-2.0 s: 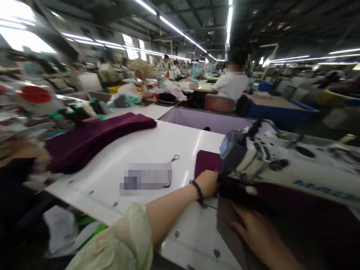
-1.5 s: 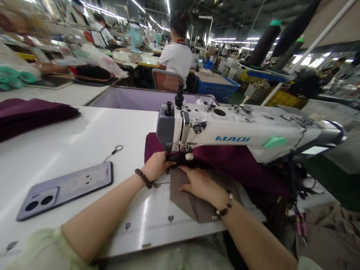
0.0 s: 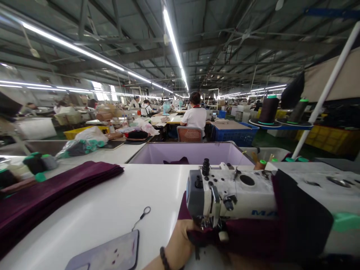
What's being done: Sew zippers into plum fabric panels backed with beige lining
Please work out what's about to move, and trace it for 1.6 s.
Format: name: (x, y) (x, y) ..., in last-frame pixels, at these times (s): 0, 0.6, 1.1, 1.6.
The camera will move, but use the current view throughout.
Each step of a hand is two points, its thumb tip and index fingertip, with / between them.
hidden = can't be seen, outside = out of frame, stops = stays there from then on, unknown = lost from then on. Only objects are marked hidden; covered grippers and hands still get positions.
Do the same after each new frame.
plum fabric panel with zipper and lining: (245, 236) (251, 255) (266, 266) (259, 265)
left hand: (208, 224)/(213, 234) (213, 251)/(208, 259) outside/(210, 263) outside/(209, 250)

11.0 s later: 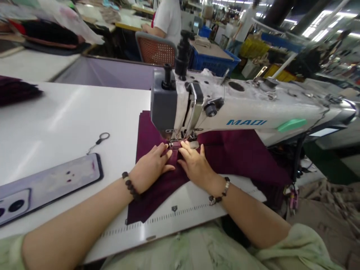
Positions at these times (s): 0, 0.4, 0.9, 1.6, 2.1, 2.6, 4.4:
plum fabric panel with zipper and lining: (209, 152) (208, 151) (208, 152) (206, 149) (207, 148) (207, 149) (201, 197)
right hand: (181, 159)/(177, 151) (181, 160)/(176, 148) (181, 159)/(176, 148) (182, 157)/(175, 147) (181, 157)/(175, 147) (182, 156)/(174, 146) (193, 169)/(183, 167)

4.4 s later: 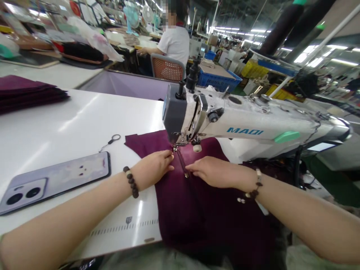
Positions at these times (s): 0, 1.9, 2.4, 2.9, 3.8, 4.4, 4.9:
plum fabric panel with zipper and lining: (201, 201) (177, 178) (180, 192) (182, 212) (200, 202) (201, 206) (201, 205)
right hand: (195, 173)/(185, 171) (182, 175)/(174, 176) (185, 181)/(175, 189) (183, 238)/(174, 199) (205, 236)/(191, 224) (205, 238)/(199, 216) (207, 241)/(195, 220)

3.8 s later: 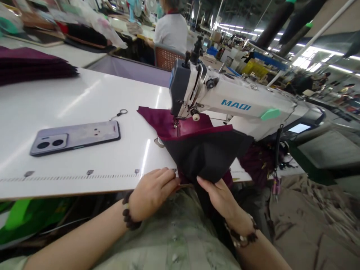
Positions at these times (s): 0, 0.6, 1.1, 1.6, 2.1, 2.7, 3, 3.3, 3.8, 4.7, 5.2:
plum fabric panel with zipper and lining: (194, 156) (195, 160) (195, 159) (195, 159) (188, 164) (183, 176) (183, 174) (181, 173) (184, 169) (184, 165) (183, 161)
left hand: (180, 184)/(178, 183) (180, 181)/(180, 184) (174, 184)/(172, 188) (174, 182)/(173, 187) (174, 181)/(168, 188) (173, 173)/(177, 163) (173, 183)/(180, 163) (175, 176)/(177, 166) (181, 183)/(181, 163) (178, 177)/(178, 159) (177, 166)/(178, 151)
right hand: (197, 176)/(186, 171) (197, 181)/(193, 170) (198, 180)/(189, 170) (197, 180)/(188, 173) (191, 195)/(178, 179) (182, 228)/(171, 196) (190, 184)/(178, 174) (182, 151)/(175, 147) (188, 155)/(179, 147) (185, 151)/(178, 143) (182, 144)/(177, 135)

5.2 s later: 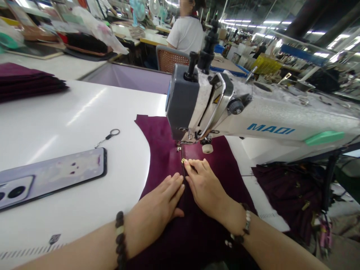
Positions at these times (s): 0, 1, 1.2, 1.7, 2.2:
plum fabric panel with zipper and lining: (191, 202) (184, 190) (185, 190) (186, 188) (185, 179)
left hand: (184, 210)/(184, 186) (180, 188)/(182, 166) (177, 203)/(180, 177) (181, 210)/(184, 188) (179, 194)/(183, 176)
right hand: (189, 176)/(183, 161) (187, 164)/(184, 150) (189, 181)/(183, 163) (190, 180)/(184, 162) (190, 172)/(183, 157)

